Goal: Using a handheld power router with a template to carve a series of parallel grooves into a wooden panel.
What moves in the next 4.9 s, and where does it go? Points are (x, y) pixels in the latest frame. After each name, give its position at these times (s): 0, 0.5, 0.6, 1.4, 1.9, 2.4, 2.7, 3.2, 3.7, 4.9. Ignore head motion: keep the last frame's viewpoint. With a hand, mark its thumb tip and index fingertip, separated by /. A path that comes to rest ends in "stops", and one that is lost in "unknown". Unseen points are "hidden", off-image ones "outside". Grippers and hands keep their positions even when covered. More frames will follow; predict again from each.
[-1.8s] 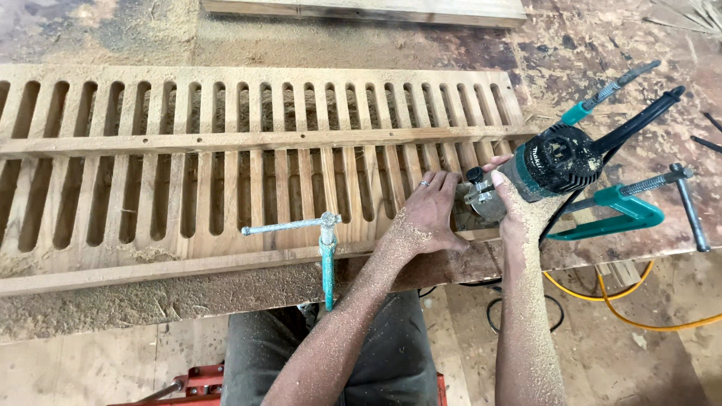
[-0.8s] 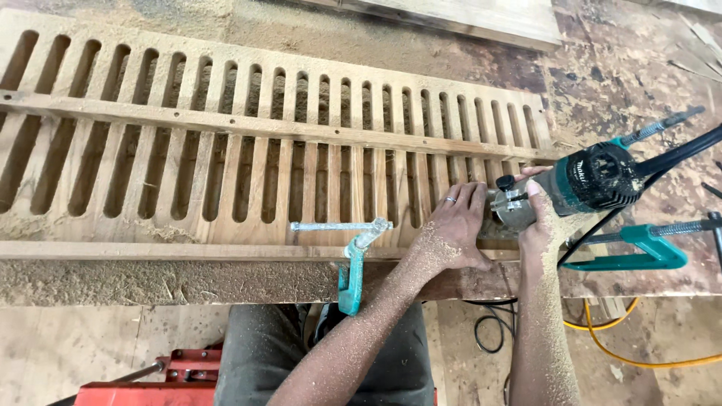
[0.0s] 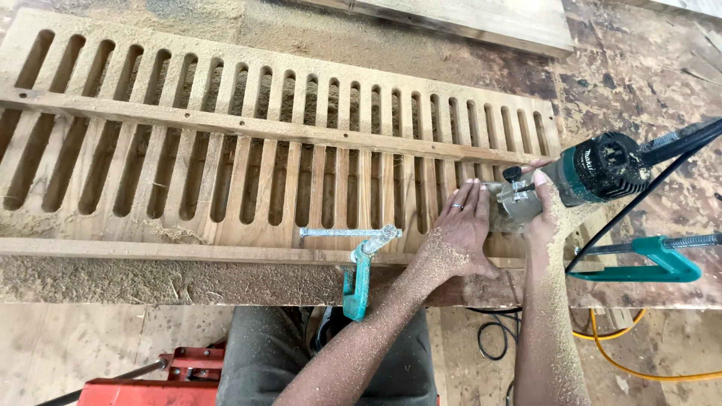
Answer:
teal and black handheld router: (573, 179) (571, 173) (571, 170) (566, 161) (564, 157) (564, 154) (560, 154) (557, 170) (547, 190) (558, 168)
left hand: (501, 279)/(485, 191) (501, 277)/(484, 191) (500, 280)/(485, 192) (499, 276)/(483, 191) (498, 275)/(483, 191) (503, 276)/(487, 189) (505, 280)/(495, 190) (538, 283)/(510, 198) (537, 279)/(508, 203) (526, 267)/(500, 196)
right hand: (535, 156)/(540, 155) (543, 155)/(539, 153) (530, 160)/(538, 154) (532, 155)/(537, 148) (532, 151)/(534, 145) (533, 144)/(538, 140) (513, 143)/(557, 134) (516, 159)/(554, 144) (493, 183)/(544, 175) (520, 160)/(553, 145)

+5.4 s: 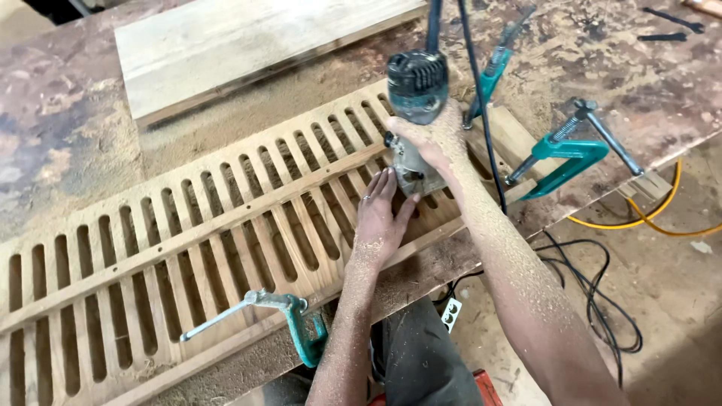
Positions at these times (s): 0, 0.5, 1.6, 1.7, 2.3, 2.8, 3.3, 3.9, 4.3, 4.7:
teal and black handheld router: (415, 111) (406, 102) (417, 102) (419, 101) (427, 102) (443, 116) (454, 124) stops
left hand: (420, 197)/(394, 171) (411, 185)/(389, 166) (442, 182)/(415, 170) (442, 184)/(415, 170) (436, 187)/(411, 166) (438, 202)/(413, 172) (433, 206)/(412, 172) (431, 204)/(408, 169) stops
right hand: (380, 118)/(411, 91) (378, 107)/(413, 75) (413, 117)/(390, 110) (415, 119)/(391, 109) (402, 118)/(431, 71) (413, 127)/(442, 87) (405, 140)/(442, 112) (411, 138)/(439, 114) (412, 137)/(434, 109) (415, 132)/(427, 115)

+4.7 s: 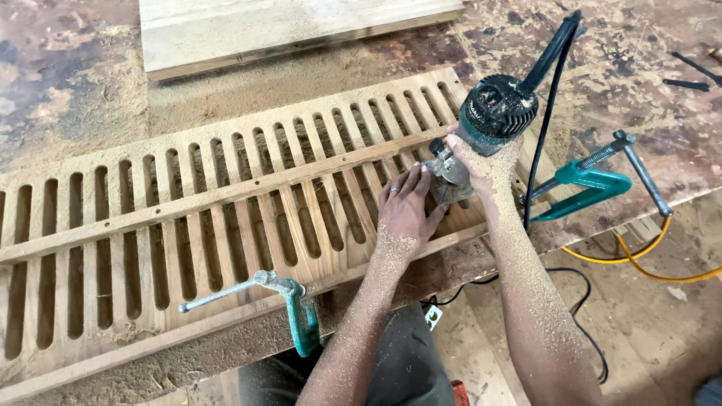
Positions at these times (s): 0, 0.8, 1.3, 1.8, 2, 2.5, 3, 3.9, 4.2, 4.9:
teal and black handheld router: (486, 130) (482, 123) (480, 119) (478, 117) (478, 117) (479, 116) (481, 115) (479, 122) (482, 126) (491, 137)
left hand: (445, 209)/(425, 170) (444, 209)/(424, 171) (444, 208)/(425, 170) (444, 209)/(424, 171) (444, 209)/(424, 170) (447, 210)/(424, 170) (451, 216)/(427, 169) (445, 193)/(425, 165) stops
right hand: (444, 136)/(460, 120) (444, 131)/(472, 102) (440, 124)/(457, 107) (438, 122)/(453, 110) (439, 121)/(450, 111) (440, 122)/(456, 105) (441, 119)/(454, 109) (432, 130)/(475, 101) (436, 134)/(473, 104) (451, 144)/(460, 130)

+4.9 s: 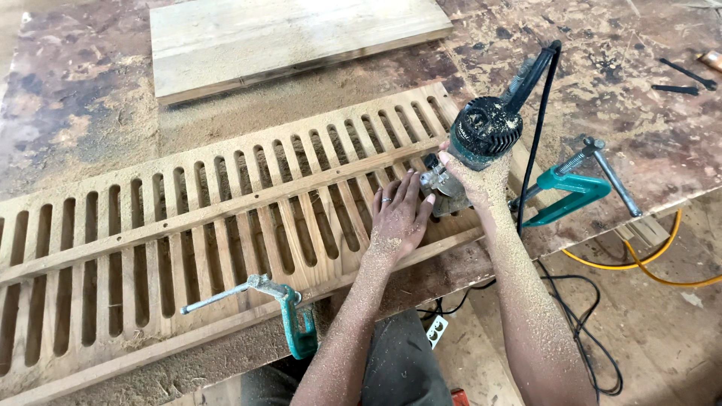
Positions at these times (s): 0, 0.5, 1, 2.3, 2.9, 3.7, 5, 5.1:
teal and black handheld router: (475, 148) (480, 156) (486, 164) (473, 151) (476, 151) (486, 162) (496, 169) (495, 169)
left hand: (434, 198)/(418, 173) (431, 200)/(421, 181) (437, 205)/(428, 185) (428, 256)/(421, 241) (436, 243)/(420, 236) (453, 254)/(423, 182) (449, 254)/(428, 193) (450, 254)/(427, 191)
right hand: (438, 155)/(446, 142) (443, 163)/(454, 149) (439, 176)/(470, 147) (431, 163)/(459, 135) (437, 164)/(448, 143) (446, 166)/(448, 161) (448, 180)/(466, 157) (450, 180)/(465, 156)

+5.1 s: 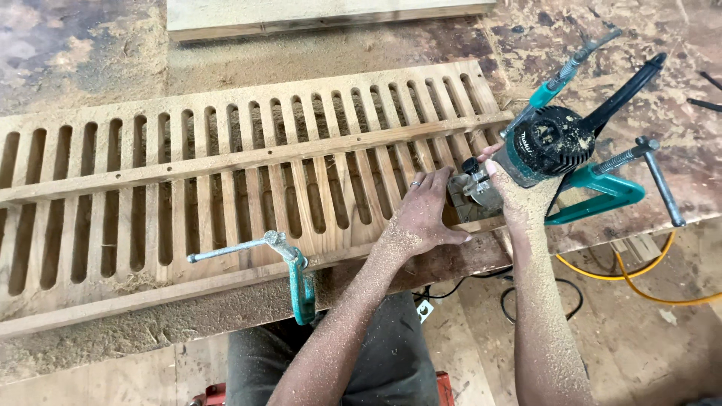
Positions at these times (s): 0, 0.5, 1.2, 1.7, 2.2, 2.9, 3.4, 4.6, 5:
teal and black handheld router: (529, 157) (527, 158) (522, 159) (523, 147) (517, 136) (510, 123) (507, 116) (501, 107) (505, 107)
left hand: (465, 239)/(451, 171) (463, 240)/(446, 172) (465, 241)/(445, 171) (464, 240)/(439, 165) stops
right hand: (477, 162)/(499, 139) (472, 159)/(511, 133) (476, 157)/(492, 144) (472, 152)/(489, 139) (476, 139)/(484, 132) (457, 119)/(497, 104) (456, 120)/(478, 101) (454, 109)/(473, 95) (461, 111)/(510, 85)

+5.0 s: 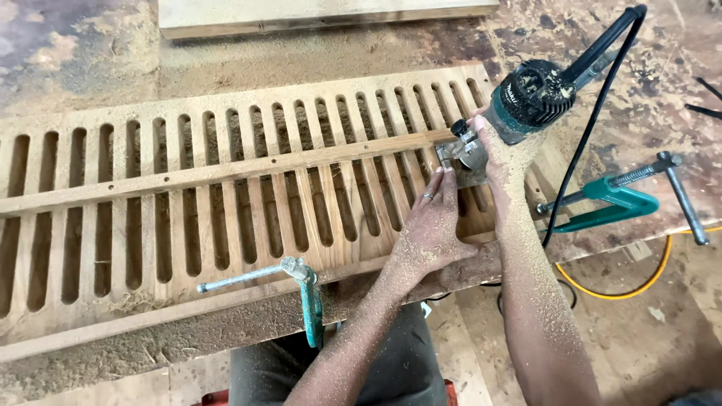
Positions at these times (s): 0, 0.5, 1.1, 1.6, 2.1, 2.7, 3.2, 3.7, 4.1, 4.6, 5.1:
teal and black handheld router: (516, 115) (517, 112) (523, 133) (535, 147) (518, 132) (504, 113) (485, 99) (502, 99) (505, 98) (501, 96) (513, 96)
left hand: (480, 252)/(449, 171) (486, 252)/(452, 171) (493, 256)/(457, 168) (476, 223)/(459, 174) (475, 215)/(456, 172) (480, 203)/(457, 167) (481, 189)/(457, 163) (490, 186)/(466, 172) (495, 188)/(471, 168) (503, 183)/(477, 171) (505, 187)/(480, 171)
right hand: (470, 118)/(521, 93) (464, 114)/(512, 95) (477, 134)/(496, 119) (491, 145)/(498, 139) (473, 132)/(513, 116) (470, 106)/(493, 93) (458, 98)/(465, 86) (473, 93)/(503, 66) (475, 101)/(517, 69) (472, 96)/(535, 59) (484, 97)/(529, 73)

